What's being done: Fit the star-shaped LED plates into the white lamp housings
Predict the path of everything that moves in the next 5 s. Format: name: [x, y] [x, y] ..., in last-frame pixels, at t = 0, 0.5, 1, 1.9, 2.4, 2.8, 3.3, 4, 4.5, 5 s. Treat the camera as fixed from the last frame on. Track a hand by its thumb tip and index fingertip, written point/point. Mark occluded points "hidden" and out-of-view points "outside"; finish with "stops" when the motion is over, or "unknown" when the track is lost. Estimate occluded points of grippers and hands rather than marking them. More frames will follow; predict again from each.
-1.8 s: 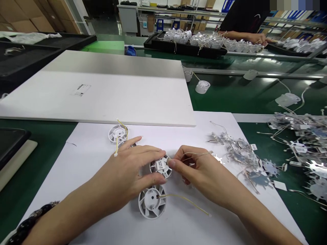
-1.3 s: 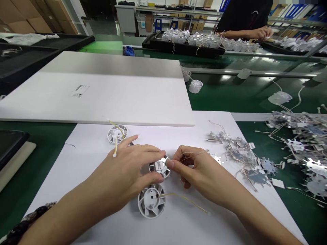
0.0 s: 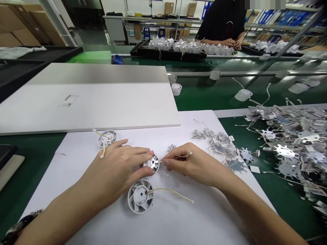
white round lamp housing: [150, 164] [144, 139] stops
star-shaped LED plate: [151, 163] [145, 137] stops
star-shaped LED plate: [172, 148] [187, 139] [171, 181] [147, 179] [144, 178] [142, 173] [142, 173] [141, 174] [141, 175] [141, 181]
left hand: [153, 167]/[152, 162] [154, 140]/[153, 130] [178, 193]/[176, 150] [147, 179]/[148, 167] [150, 179]/[151, 166] [146, 181]/[147, 171] [143, 175]/[147, 176] [145, 181]/[152, 172] [147, 168]/[144, 160] [146, 178]/[145, 172]
right hand: [164, 161]/[164, 173] [189, 131]/[184, 136] [187, 150]/[181, 161] [149, 164]/[157, 179] [146, 166]/[154, 184] [149, 166]/[153, 172] [144, 178]/[149, 176] [143, 178]/[148, 173] [146, 166]/[146, 181] [141, 178]/[152, 200]

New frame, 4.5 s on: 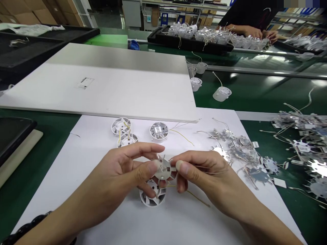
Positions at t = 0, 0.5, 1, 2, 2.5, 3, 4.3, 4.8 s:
star-shaped LED plate: [163, 169] [164, 177] [155, 189] [153, 191] stops
left hand: [167, 163]/[160, 153] [165, 174]/[163, 166] [150, 197]/[158, 179] [155, 203]/[155, 183] [158, 207]/[159, 181] [158, 206]/[157, 179] [154, 203]/[154, 183] [157, 203]/[156, 183]
right hand: [169, 161]/[165, 176] [164, 173]/[170, 197] [158, 190]/[184, 201] [156, 192]/[177, 199] [158, 194]/[180, 203] [161, 190]/[178, 200] unknown

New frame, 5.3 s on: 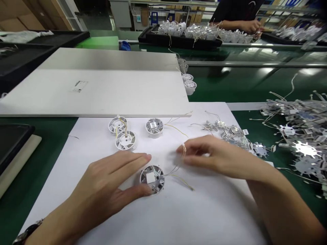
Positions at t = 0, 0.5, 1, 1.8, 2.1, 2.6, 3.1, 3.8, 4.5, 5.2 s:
white round lamp housing: [152, 179] [171, 141] [175, 137] stops
star-shaped LED plate: [152, 178] [171, 139] [175, 135] stops
white round lamp housing: [125, 141] [125, 141] [143, 174] [148, 176] [149, 174] [146, 180] [146, 178] stops
star-shaped LED plate: [213, 143] [213, 143] [213, 143] [215, 138] [234, 117] [165, 178] [152, 168] [149, 176] stops
left hand: [146, 180]/[148, 161] [129, 149]/[125, 137] [150, 186]/[145, 175] [146, 185]/[158, 177] [150, 184]/[161, 177] [169, 207]/[164, 158] [150, 169]/[158, 154] [145, 181]/[153, 165] [151, 182]/[154, 171] [153, 180]/[152, 172]
right hand: [180, 156]/[181, 164] [170, 148]/[158, 142] [157, 162]/[154, 167] [213, 129]/[215, 137] [248, 102]/[244, 111] [163, 146]/[174, 161] [154, 159]/[162, 183] [155, 170]/[173, 183] [155, 172]/[172, 184] [155, 173]/[165, 178]

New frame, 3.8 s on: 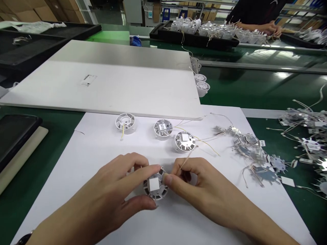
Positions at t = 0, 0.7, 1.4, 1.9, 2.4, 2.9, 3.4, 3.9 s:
white round lamp housing: [156, 184] [155, 183] [157, 184] [157, 185] [158, 186] [163, 168] [153, 180] [172, 160]
star-shaped LED plate: [156, 183] [156, 183] [157, 183] [157, 183] [159, 185] [165, 178] [155, 179] [172, 159]
left hand: [153, 190]/[161, 172] [160, 193]/[161, 177] [164, 192]/[159, 178] [159, 183]/[160, 176] [160, 193]/[162, 166] [143, 173]/[161, 168] [158, 191]/[162, 165] [105, 130]/[111, 122]
right hand: [164, 177]/[182, 194] [162, 178]/[181, 194] [162, 180]/[172, 186] [169, 185]/[177, 198] [168, 183]/[172, 189] [174, 170]/[179, 182] [197, 148]/[207, 168] [158, 171]/[157, 149]

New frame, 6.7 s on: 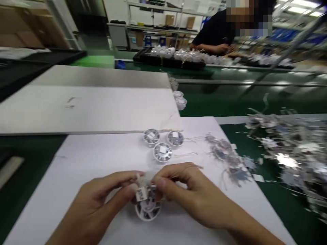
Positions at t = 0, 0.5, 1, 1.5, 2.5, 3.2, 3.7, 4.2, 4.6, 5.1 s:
star-shaped LED plate: [144, 186] [142, 191] [140, 188] [141, 190] [142, 193] [149, 204] [148, 196] [143, 200] [143, 203] [140, 201]
left hand: [135, 186]/[138, 185] [147, 206]/[144, 170] [142, 192]/[135, 176] [139, 195]/[134, 188] [136, 193]/[140, 195] [151, 213]/[155, 211] [151, 205]/[145, 196] [148, 200]/[144, 191] [148, 213]/[149, 191] [150, 206]/[154, 190]
right hand: [148, 182]/[150, 204] [142, 189]/[149, 204] [149, 184]/[157, 199] [150, 181]/[151, 195] [171, 206]/[173, 224] [158, 211]/[159, 229] [149, 195]/[162, 210] [142, 220]/[143, 221] [144, 207]/[157, 227] [144, 198]/[155, 217]

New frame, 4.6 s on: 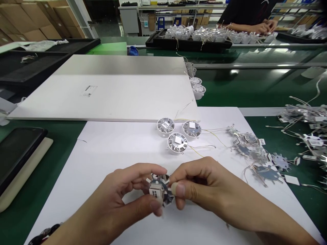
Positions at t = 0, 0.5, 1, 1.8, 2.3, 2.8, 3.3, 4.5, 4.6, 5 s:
left hand: [164, 198]/[164, 177] [167, 193]/[170, 178] [159, 189]/[162, 170] [161, 196]/[167, 186] [159, 189]/[171, 181] [161, 206]/[169, 178] [158, 210]/[170, 175] [164, 204]/[174, 173] [161, 197]/[174, 179] [165, 201]/[174, 185]
right hand: [161, 193]/[173, 213] [160, 183]/[171, 203] [155, 191]/[166, 202] [166, 178]/[180, 201] [161, 192]/[172, 202] [169, 195]/[190, 210] [168, 190]/[188, 206] [185, 190]/[184, 201] stops

